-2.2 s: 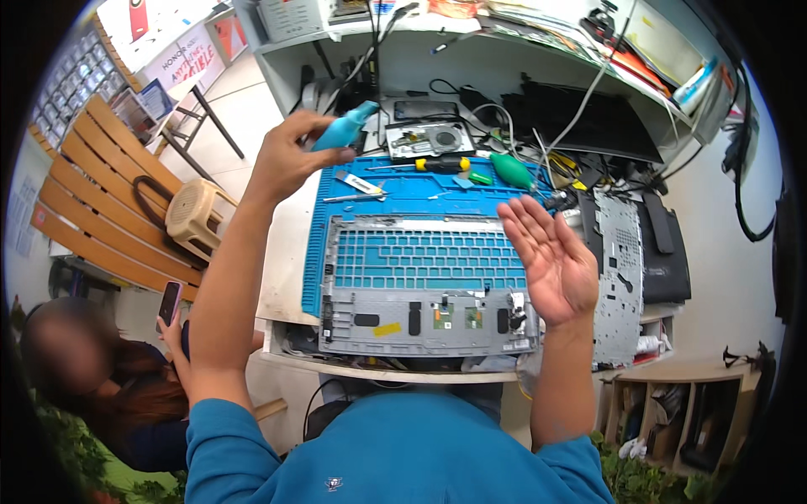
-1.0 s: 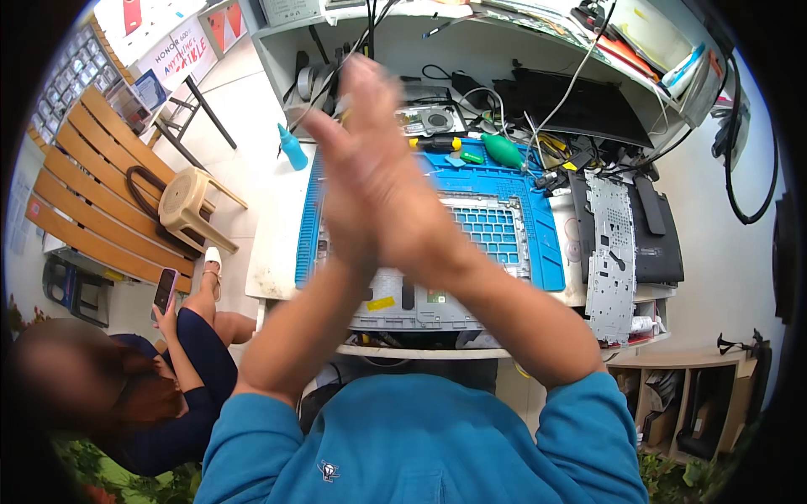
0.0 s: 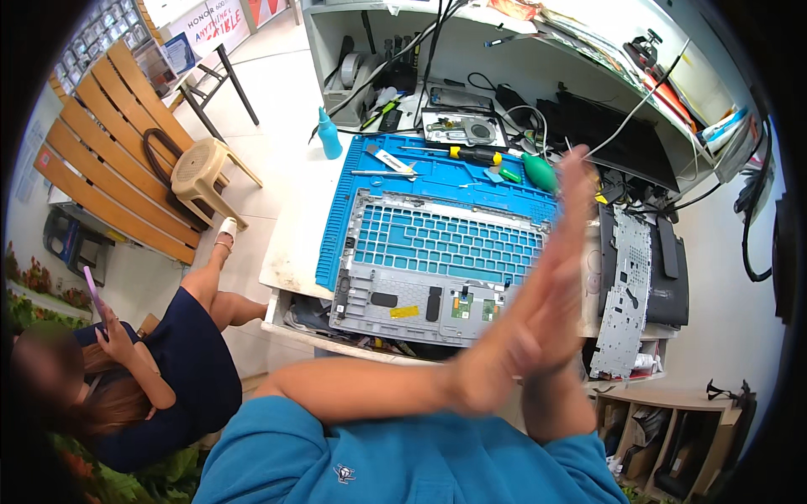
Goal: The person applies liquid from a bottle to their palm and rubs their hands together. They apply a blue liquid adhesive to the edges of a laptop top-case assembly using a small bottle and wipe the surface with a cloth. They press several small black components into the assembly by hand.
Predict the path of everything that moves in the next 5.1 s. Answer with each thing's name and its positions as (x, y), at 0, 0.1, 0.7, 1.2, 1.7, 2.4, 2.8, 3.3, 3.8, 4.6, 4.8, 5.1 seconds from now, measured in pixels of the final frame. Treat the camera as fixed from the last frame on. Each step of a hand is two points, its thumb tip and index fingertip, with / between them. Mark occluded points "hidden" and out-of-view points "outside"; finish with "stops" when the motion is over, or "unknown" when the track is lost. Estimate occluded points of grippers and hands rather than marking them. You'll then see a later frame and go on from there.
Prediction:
silver laptop top case: (438, 268) (438, 268) (438, 268) (438, 268) (438, 268) (438, 268) (438, 268) (438, 268) (445, 275) (463, 265) (480, 245) (484, 157)
left hand: (523, 314)/(540, 230) (518, 291)/(537, 215) (483, 280)/(526, 227) (462, 234)/(500, 174) (487, 304)/(528, 236) (376, 114)/(373, 117) (375, 110)/(372, 111) (377, 105)/(373, 106) (453, 224)/(454, 211) (432, 341)/(459, 319) (440, 291)/(472, 275) (466, 82)/(475, 75)
right hand: (500, 279)/(537, 175) (453, 323)/(497, 212) (447, 308)/(490, 228) (454, 317)/(498, 227) (491, 304)/(546, 222) (580, 295)/(611, 262) (572, 290)/(594, 259) (558, 293)/(565, 275) (545, 268)/(549, 264) (562, 254)/(565, 234) (580, 236)/(571, 227) (595, 199)/(573, 202)

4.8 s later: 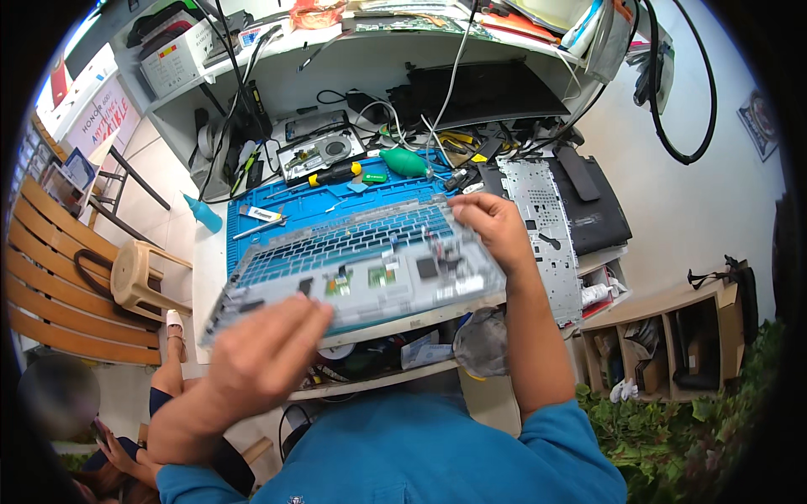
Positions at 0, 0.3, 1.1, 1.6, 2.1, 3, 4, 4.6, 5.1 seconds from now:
silver laptop top case: (356, 262) (321, 182) (333, 240) (336, 249) (337, 248) (339, 265) (342, 245) stops
left hand: (308, 328)/(323, 306) (252, 135)/(261, 122) (268, 188)/(274, 176) (269, 199)/(275, 186) (272, 203)/(278, 190) (278, 215)/(281, 205) (270, 209)/(275, 194) stops
right hand: (455, 208)/(448, 201) (451, 166)/(434, 178) (422, 248)/(418, 239) (404, 268)/(409, 255) (405, 263)/(410, 258) (419, 254)/(411, 252) (416, 255)/(416, 254) stops

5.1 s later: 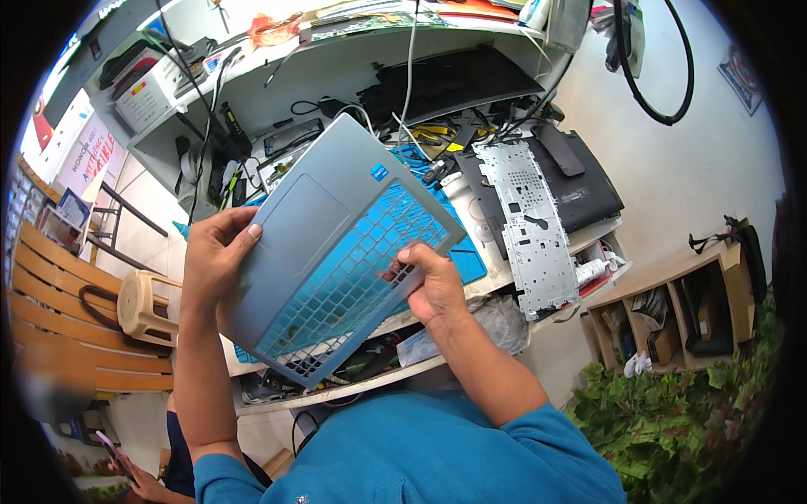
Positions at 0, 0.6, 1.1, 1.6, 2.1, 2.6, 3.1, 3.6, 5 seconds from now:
silver laptop top case: (333, 249) (329, 263) (295, 225) (293, 197) (321, 284) (326, 300) (313, 303) stops
gray cloth with yellow trim: (504, 326) (504, 326) (504, 326) (504, 326) (504, 326) (504, 326) (478, 339) (495, 319) (421, 294)
left hand: (259, 228)/(261, 213) (271, 223)/(276, 207) (229, 181)/(238, 164) (253, 172)/(261, 151) (319, 343)/(333, 327) (353, 369)/(350, 357) (254, 363)/(239, 352) (340, 365)/(330, 344) (400, 225)/(472, 253)
right hand: (402, 253)/(408, 252) (409, 243)/(411, 238) (455, 235)/(427, 233) (469, 201)/(438, 199) (504, 245)/(470, 244) (464, 293)/(466, 276) (487, 353)/(489, 333) (515, 312)/(518, 310) (467, 368)/(480, 298)

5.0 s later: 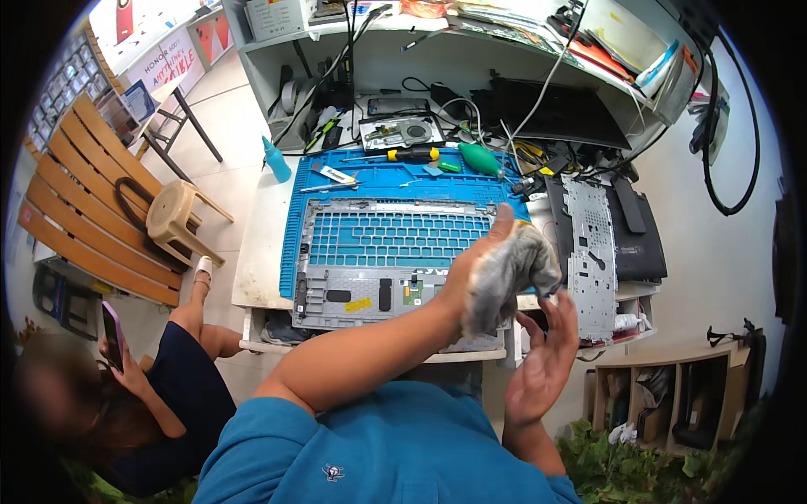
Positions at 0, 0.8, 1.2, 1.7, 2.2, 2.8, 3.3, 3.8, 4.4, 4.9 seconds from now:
small blue squeeze bottle: (276, 161) (276, 161) (276, 161) (285, 171) (324, 230) (325, 223) (326, 223) (325, 229) (315, 231) (308, 231)
gray cloth with yellow trim: (511, 277) (404, 267) (542, 301) (553, 305) (549, 298) (549, 301) stops
left hand: (508, 212)/(554, 260) (406, 269)/(412, 249) (280, 167)/(249, 150) (289, 188)/(281, 164) (312, 246)/(319, 223) (315, 239)/(321, 216) (314, 238)/(323, 216) (313, 243)/(321, 222) (302, 245)/(311, 224) (298, 246)/(306, 224)
right hand: (524, 359)/(549, 301) (451, 280)/(445, 257) (593, 301)/(585, 274) (603, 305)/(596, 282) (601, 301)/(594, 277) (598, 303)/(591, 281) (596, 301)/(587, 279) stops

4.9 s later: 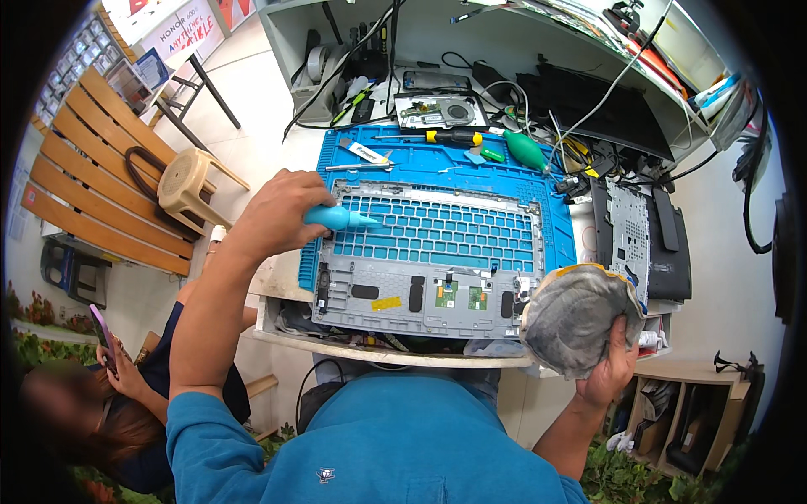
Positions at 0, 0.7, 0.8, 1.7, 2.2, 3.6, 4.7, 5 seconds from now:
small blue squeeze bottle: (333, 218) (320, 209) (315, 210) (308, 233) (306, 242) (302, 210) (301, 198) (290, 201)
left hand: (319, 232)/(329, 209) (311, 227)/(315, 203) (307, 227)/(312, 202) (299, 250)/(303, 225) (299, 255)/(304, 231) (295, 227)/(298, 202) (295, 215)/(296, 192) (284, 220)/(284, 196)

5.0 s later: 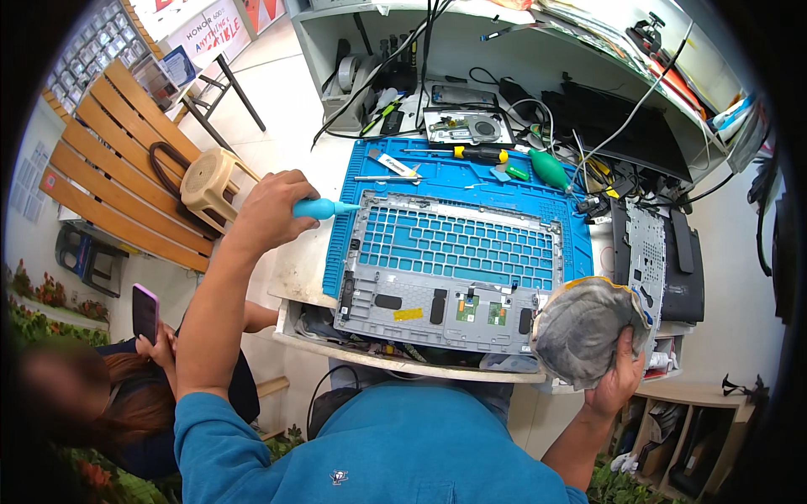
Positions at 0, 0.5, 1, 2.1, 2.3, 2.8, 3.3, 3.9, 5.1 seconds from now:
small blue squeeze bottle: (319, 208) (309, 228) (303, 244) (323, 139) (336, 129) stops
gray cloth with yellow trim: (589, 331) (590, 329) (591, 329) (589, 331) (598, 336) (585, 317) (583, 327) (580, 327) (504, 283)
left hand: (311, 226)/(312, 202) (302, 242)/(304, 221) (296, 261)/(299, 237) (332, 152)/(323, 134) (346, 143)/(330, 132) (347, 254)/(353, 248) (348, 259)/(345, 254) (344, 171)/(338, 177) (485, 296)/(509, 268)
right hand: (632, 333)/(629, 308) (632, 330)/(628, 306) (635, 331)/(628, 306) (634, 331)/(630, 306) (638, 338)/(636, 312) (630, 314)/(621, 291) (626, 327)/(619, 300) (623, 322)/(615, 301) (567, 320)/(512, 288)

